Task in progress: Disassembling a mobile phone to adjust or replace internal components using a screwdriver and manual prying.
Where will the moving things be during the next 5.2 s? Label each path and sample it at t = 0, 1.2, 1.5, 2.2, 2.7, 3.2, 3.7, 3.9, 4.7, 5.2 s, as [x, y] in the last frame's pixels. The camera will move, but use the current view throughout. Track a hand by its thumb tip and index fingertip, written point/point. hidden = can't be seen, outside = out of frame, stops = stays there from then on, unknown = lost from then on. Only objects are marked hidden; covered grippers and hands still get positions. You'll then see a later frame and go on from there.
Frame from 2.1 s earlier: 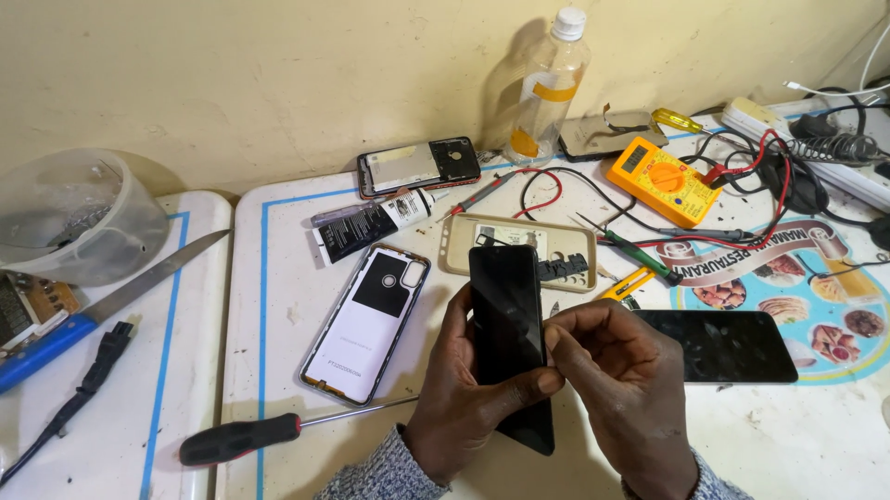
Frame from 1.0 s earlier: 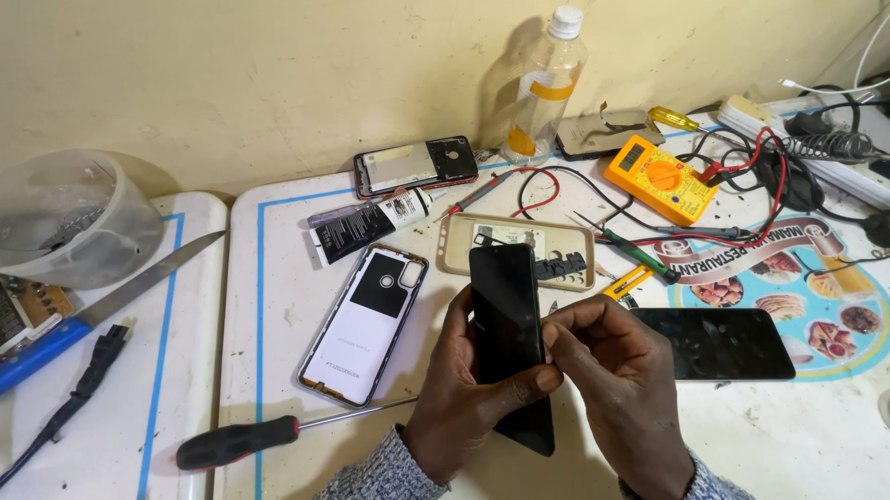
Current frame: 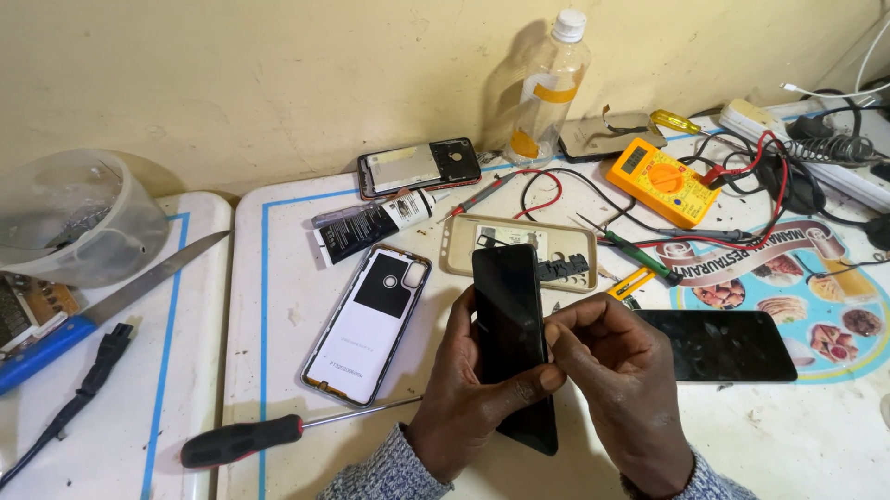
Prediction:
black Tecno smartphone: [513, 347] [513, 347] [512, 348] [512, 348] [517, 346] [536, 373] [554, 409] [555, 419] [588, 418] [573, 413]
left hand: [558, 372]/[519, 289] [560, 372]/[521, 288] [557, 371]/[521, 288] [559, 370]/[519, 284] [504, 334]/[489, 296] [510, 346]/[513, 313] [519, 339]/[529, 359] [539, 333]/[544, 309] [553, 355]/[560, 368] [516, 334]/[555, 369]
right hand: [551, 330]/[550, 336] [554, 329]/[553, 335] [553, 330]/[553, 336] [553, 329]/[552, 335] [557, 321]/[557, 313] [551, 340]/[578, 264] [594, 315]/[584, 307] [599, 322]/[581, 317] [618, 352]/[590, 356] [612, 348]/[585, 352]

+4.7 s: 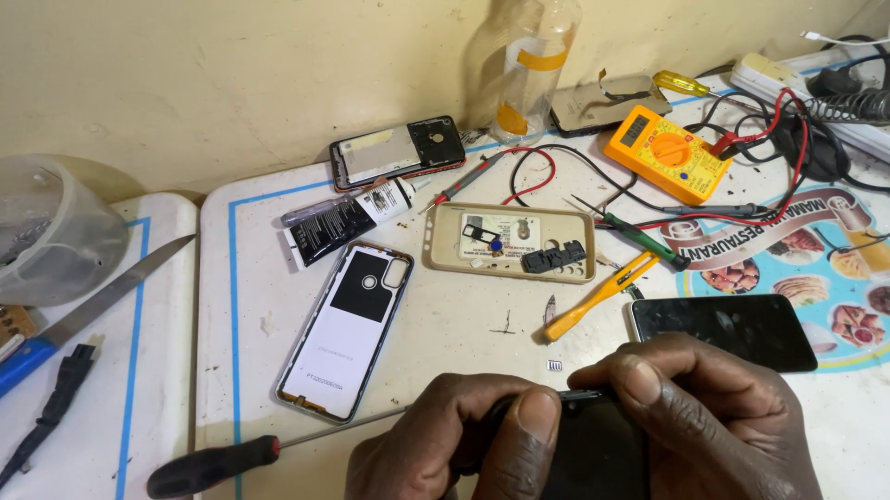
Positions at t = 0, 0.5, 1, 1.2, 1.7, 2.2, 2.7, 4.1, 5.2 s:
black Tecno smartphone: [584, 456] [566, 453] [576, 464] [581, 470] [588, 459] [590, 453] [533, 457] [522, 472] [522, 472]
yellow cleaning brush: [601, 296] [601, 296] [601, 296] [601, 296] [601, 296] [601, 296] [596, 315] [796, 234] [701, 401]
tiny thin black phone part: [502, 332] [502, 332] [502, 332] [502, 332] [502, 332] [502, 332] hidden [581, 318] [713, 319]
left hand: [538, 398]/[548, 407] [490, 378]/[543, 406] [508, 425]/[545, 397] [518, 443]/[542, 402] [548, 425]/[562, 388] [550, 416]/[566, 386] [522, 365]/[534, 359] [555, 336]/[553, 333] [702, 356]/[676, 310]
right hand: [619, 369]/[588, 371] [612, 366]/[582, 368] [641, 391]/[598, 379] [651, 400]/[607, 385] [621, 357]/[595, 364] [610, 349]/[580, 365] [599, 286]/[592, 304] [783, 231]/[811, 211] [719, 345]/[698, 320]

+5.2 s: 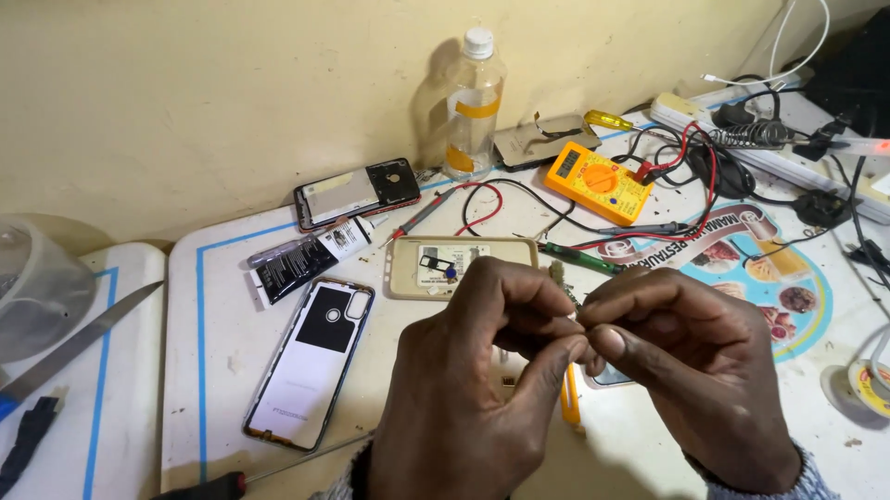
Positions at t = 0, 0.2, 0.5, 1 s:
tiny thin black phone part: [578, 317] [593, 343] [594, 357] [596, 381]
left hand: [580, 349]/[554, 312] [582, 362]/[572, 338] [570, 375]/[568, 352] [586, 398]/[553, 341]
right hand: [604, 341]/[591, 322] [613, 355]/[609, 336] [614, 368]/[608, 348] [615, 392]/[613, 369]

